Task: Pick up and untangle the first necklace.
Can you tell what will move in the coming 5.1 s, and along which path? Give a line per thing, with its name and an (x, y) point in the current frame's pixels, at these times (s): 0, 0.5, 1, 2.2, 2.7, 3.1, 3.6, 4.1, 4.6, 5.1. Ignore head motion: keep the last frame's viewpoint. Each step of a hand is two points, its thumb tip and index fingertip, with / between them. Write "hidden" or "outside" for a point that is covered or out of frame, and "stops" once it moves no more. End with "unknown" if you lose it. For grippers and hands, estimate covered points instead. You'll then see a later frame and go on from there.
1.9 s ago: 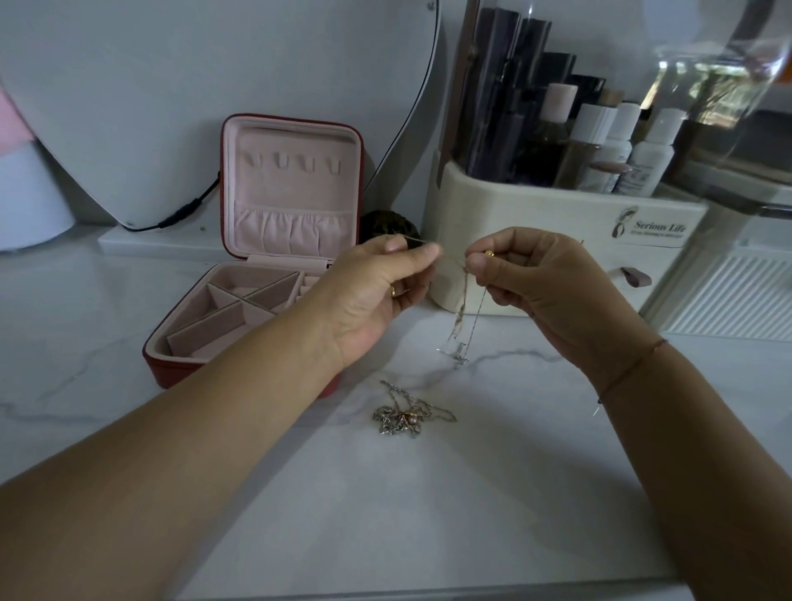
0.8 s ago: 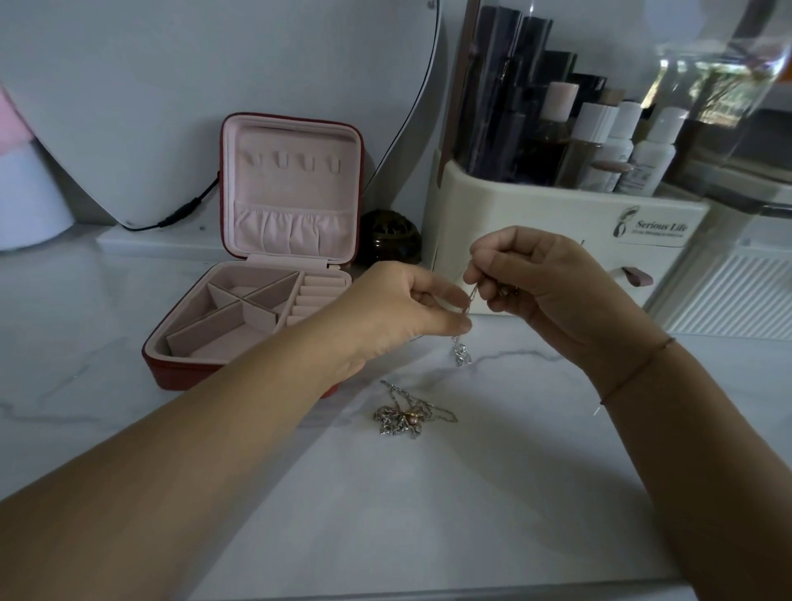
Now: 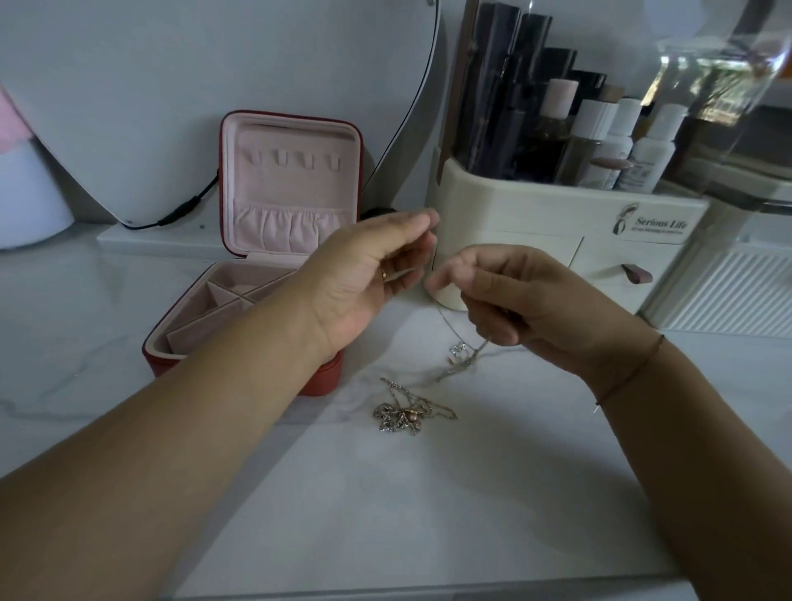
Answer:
thin tangled necklace with gold and silver pendants: (460, 341) (490, 338) (469, 342) (467, 323) (482, 337) (478, 335) (469, 331) (443, 313) (461, 273) (486, 251)
left hand: (432, 220)/(442, 221) (502, 321)/(497, 314) (493, 320)/(492, 304) (455, 260)/(461, 254) (438, 251)/(453, 263) (485, 331)/(482, 314) (474, 298)/(479, 297) (447, 244)/(444, 268) (386, 204)/(383, 231) (412, 224)/(392, 259)
right hand: (454, 268)/(429, 285) (511, 207)/(473, 182) (508, 207)/(478, 178) (476, 257)/(457, 246) (465, 270)/(447, 277) (481, 243)/(452, 222) (487, 246)/(464, 230) (468, 274)/(456, 289) (499, 256)/(505, 268) (586, 202)/(570, 210)

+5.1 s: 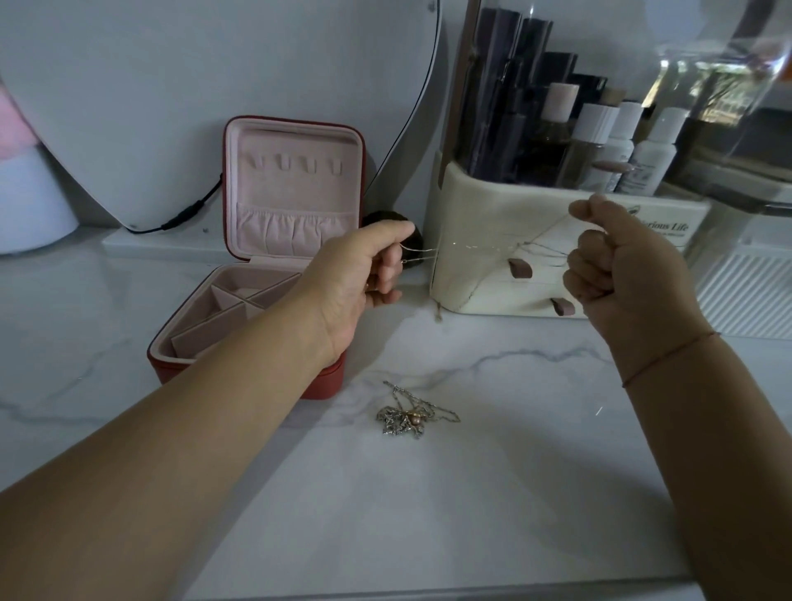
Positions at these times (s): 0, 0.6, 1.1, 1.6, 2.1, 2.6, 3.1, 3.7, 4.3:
thin tangled necklace with gold and silver pendants: (489, 254) (512, 309) (470, 345) (475, 341) (442, 329) (445, 290) (537, 271) (538, 248) (545, 274)
left hand: (414, 228)/(395, 263) (454, 289)/(455, 288) (482, 280)/(487, 292) (461, 268)/(469, 270) (433, 259)/(436, 257) (397, 241)/(406, 241) (466, 313)/(471, 317) (437, 230)/(456, 239) (447, 236)/(457, 259)
right hand: (588, 206)/(572, 213) (550, 201)/(525, 201) (494, 244)/(445, 230) (493, 248)/(443, 232) (488, 260)/(446, 250) (477, 294)/(480, 303) (617, 198)/(619, 201) (632, 202)/(629, 205) (615, 190)/(608, 195)

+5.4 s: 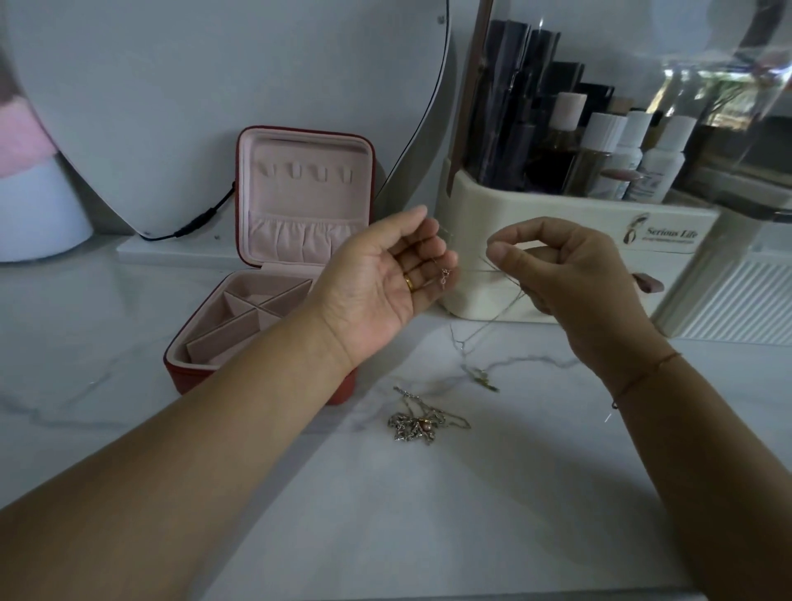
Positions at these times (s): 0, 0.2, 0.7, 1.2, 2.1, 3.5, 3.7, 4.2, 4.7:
thin tangled necklace with gold and silver pendants: (470, 332) (471, 324) (470, 283) (511, 273) (503, 348) (488, 256) (466, 253) (477, 251) (527, 284)
left hand: (430, 214)/(439, 232) (432, 219)/(433, 238) (407, 215)/(405, 234) (398, 209)/(396, 236) (508, 305)/(512, 301) (384, 206)/(452, 252) (371, 204)/(404, 260) (379, 228)/(447, 240) (474, 289)/(490, 312)
right hand: (493, 245)/(496, 242) (513, 234)/(512, 218) (551, 231)/(542, 219) (617, 211)/(595, 224) (491, 292)/(472, 244) (577, 201)/(560, 242) (544, 223)/(536, 273) (567, 211)/(532, 205) (624, 186)/(605, 143)

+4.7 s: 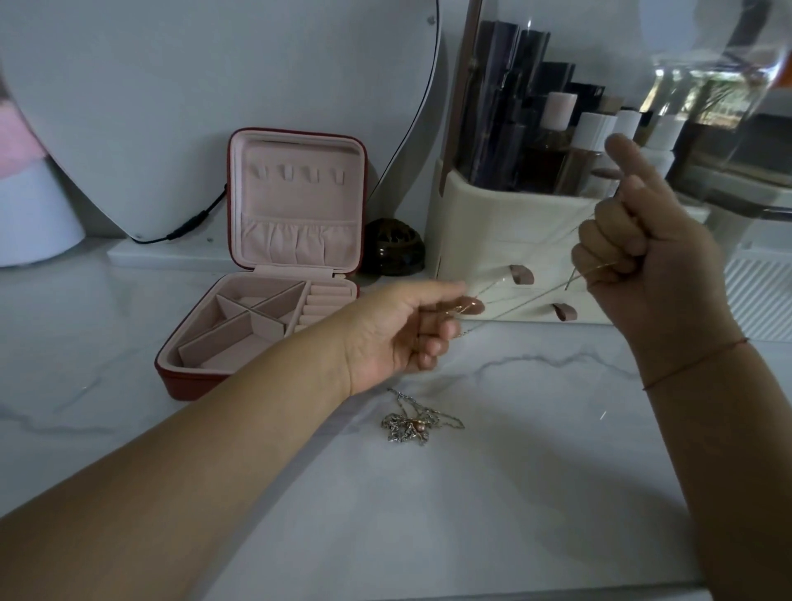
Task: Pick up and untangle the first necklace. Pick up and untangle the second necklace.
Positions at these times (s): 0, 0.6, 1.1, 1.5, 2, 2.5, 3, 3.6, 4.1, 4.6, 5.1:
thin tangled necklace with gold and silver pendants: (520, 285) (547, 281) (491, 349) (494, 342) (503, 351) (517, 276) (528, 236) (546, 295) (565, 306) (562, 340) (602, 392)
left hand: (467, 291)/(484, 314) (483, 317)/(482, 312) (459, 313)/(470, 291) (531, 312)/(519, 280) (546, 281)/(551, 286) (489, 234)/(494, 223) (421, 192)/(442, 191) (468, 291)/(461, 304) (457, 266)/(473, 283) (517, 276)/(520, 304) (586, 275)/(586, 270)
right hand: (615, 186)/(596, 144) (639, 181)/(618, 147) (507, 286)/(482, 288) (538, 302)/(501, 300) (567, 267)/(520, 232) (610, 261)/(584, 253) (707, 274)/(677, 290) (703, 236)/(708, 240) (658, 266)/(719, 285) (636, 244)/(705, 254) (599, 219)/(660, 224)

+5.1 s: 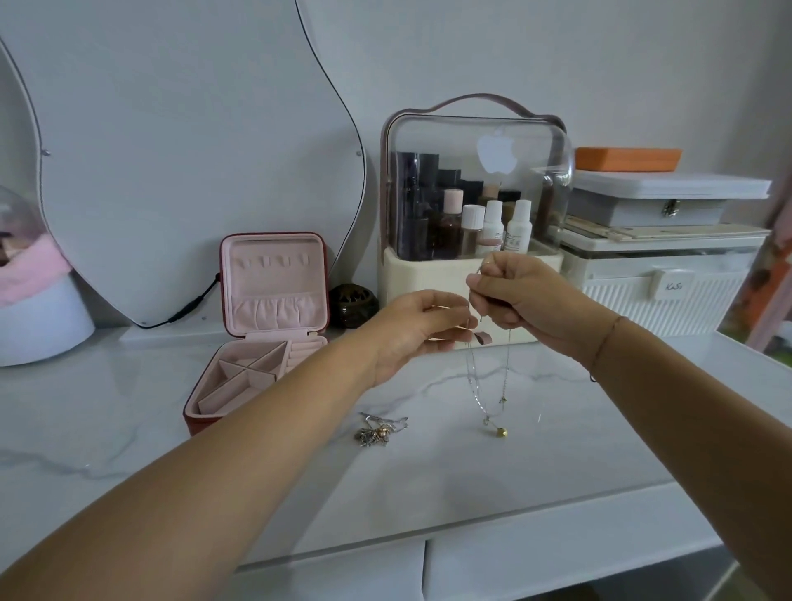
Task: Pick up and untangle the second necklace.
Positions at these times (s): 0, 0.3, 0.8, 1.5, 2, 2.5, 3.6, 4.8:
thin tangled necklace with gold and silver pendants: (488, 384) (482, 372) (470, 344) (493, 348) (479, 375) (462, 385) stops
left hand: (468, 312)/(470, 309) (460, 301)/(463, 308) (413, 306)/(414, 319) (371, 317)/(370, 305) (379, 349)/(383, 349) (435, 366)/(437, 357) (448, 361)/(457, 360) (456, 335)/(462, 342)
right hand: (468, 278)/(495, 279) (482, 287)/(505, 286) (518, 339)/(516, 348) (606, 325)/(610, 339) (576, 350)/(574, 360) (496, 372)/(498, 362) (477, 357)/(473, 344) (476, 348)/(473, 356)

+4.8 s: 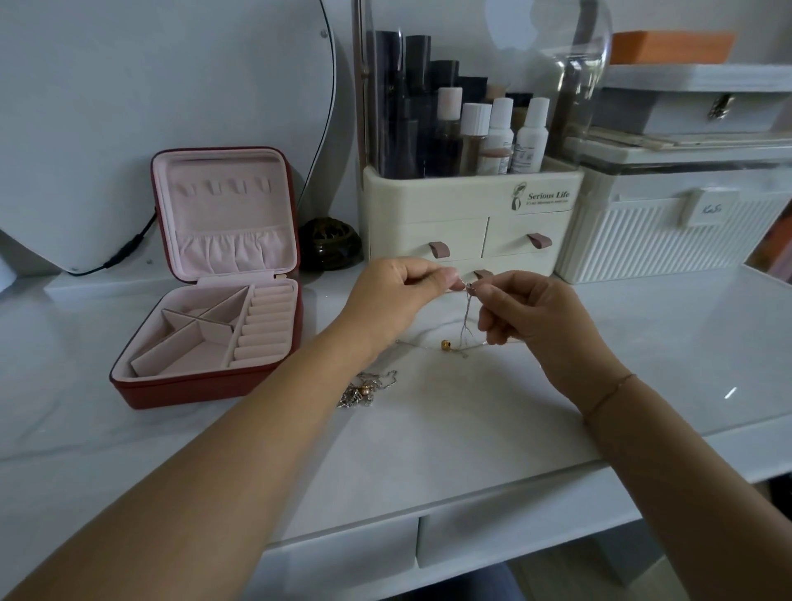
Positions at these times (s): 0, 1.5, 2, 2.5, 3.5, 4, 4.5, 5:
thin tangled necklace with gold and silver pendants: (460, 325) (472, 332) (471, 335) (464, 334) (457, 327) (456, 327) (444, 331) (454, 335)
left hand: (453, 271)/(461, 281) (460, 293)/(465, 298) (470, 269)/(475, 303) (456, 301)/(455, 296) (453, 288)/(455, 293) (458, 282)/(454, 297) (454, 256)/(450, 296) (471, 262)/(465, 303)
right hand: (478, 287)/(475, 297) (479, 279)/(477, 294) (470, 285)/(479, 294) (498, 296)/(479, 286) (486, 286)/(483, 291) (488, 286)/(487, 296) (450, 311)/(460, 282) (465, 289)/(465, 286)

